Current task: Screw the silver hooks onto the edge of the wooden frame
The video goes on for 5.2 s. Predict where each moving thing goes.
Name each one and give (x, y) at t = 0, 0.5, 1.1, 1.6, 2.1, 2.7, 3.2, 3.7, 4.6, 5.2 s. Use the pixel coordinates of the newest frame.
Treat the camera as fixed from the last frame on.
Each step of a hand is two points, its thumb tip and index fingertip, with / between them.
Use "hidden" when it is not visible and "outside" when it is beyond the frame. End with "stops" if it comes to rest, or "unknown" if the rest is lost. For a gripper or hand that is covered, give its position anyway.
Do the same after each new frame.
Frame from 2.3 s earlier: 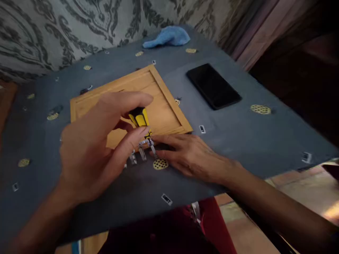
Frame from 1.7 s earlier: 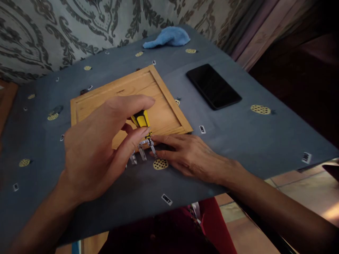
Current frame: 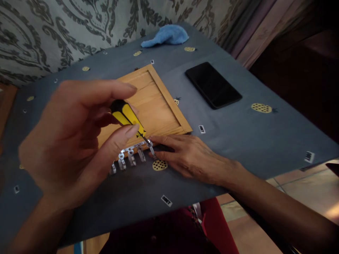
yellow and black screwdriver: (131, 121) (139, 123) (140, 123) (138, 125) (136, 125) (134, 128) (132, 127) (131, 126) (137, 126) (140, 131)
left hand: (122, 119)/(117, 88) (139, 128)/(150, 104) (137, 126)/(141, 105) (140, 129)/(147, 103) (137, 132)/(148, 103) (143, 140)/(152, 105) unknown

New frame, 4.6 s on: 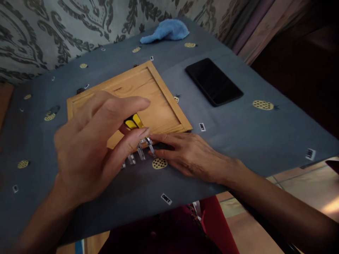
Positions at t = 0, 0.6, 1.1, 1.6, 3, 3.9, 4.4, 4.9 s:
yellow and black screwdriver: (136, 123) (139, 128) (151, 139) hidden hidden hidden hidden hidden
left hand: (144, 129)/(154, 109) (141, 136)/(153, 110) (146, 88)/(163, 111) (190, 93)/(202, 106) unknown

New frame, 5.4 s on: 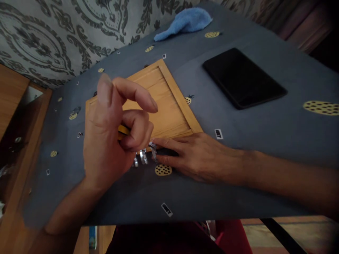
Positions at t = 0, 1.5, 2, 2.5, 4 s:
yellow and black screwdriver: (124, 130) hidden (120, 133) hidden (116, 132)

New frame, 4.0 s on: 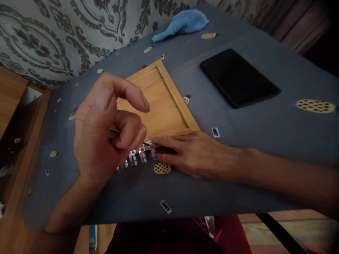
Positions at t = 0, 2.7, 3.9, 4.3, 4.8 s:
yellow and black screwdriver: (115, 131) (110, 116) (112, 127) stops
left hand: (125, 85)/(137, 120) (98, 84)/(98, 81) (46, 118)/(53, 117) (74, 121)/(73, 118) (78, 116)/(76, 113)
right hand: (168, 158)/(157, 156) (190, 115)/(175, 118) (188, 94)/(182, 93) (181, 89)/(178, 87) unknown

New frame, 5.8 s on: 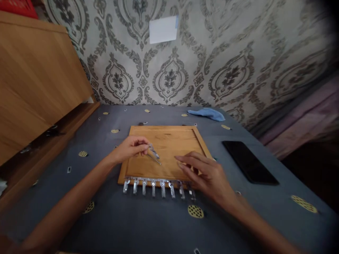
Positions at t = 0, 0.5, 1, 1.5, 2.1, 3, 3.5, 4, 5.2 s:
silver metal hook: (154, 151) (158, 158) (163, 160) (174, 166) (206, 180) (205, 191) stops
left hand: (150, 147)/(149, 149) (153, 153)/(154, 154) (155, 156)/(161, 156) (154, 159)/(159, 160) (181, 176)/(184, 175) (197, 202)/(207, 178) (200, 200)/(208, 177) (202, 201)/(206, 179) (201, 200)/(204, 181)
right hand: (182, 164)/(174, 160) (164, 165)/(159, 167) (168, 168)/(167, 173) (174, 167)/(183, 177) (208, 181)/(212, 194) (205, 198)/(206, 210) (205, 197)/(205, 209) (206, 195)/(208, 211) (214, 207)/(201, 194)

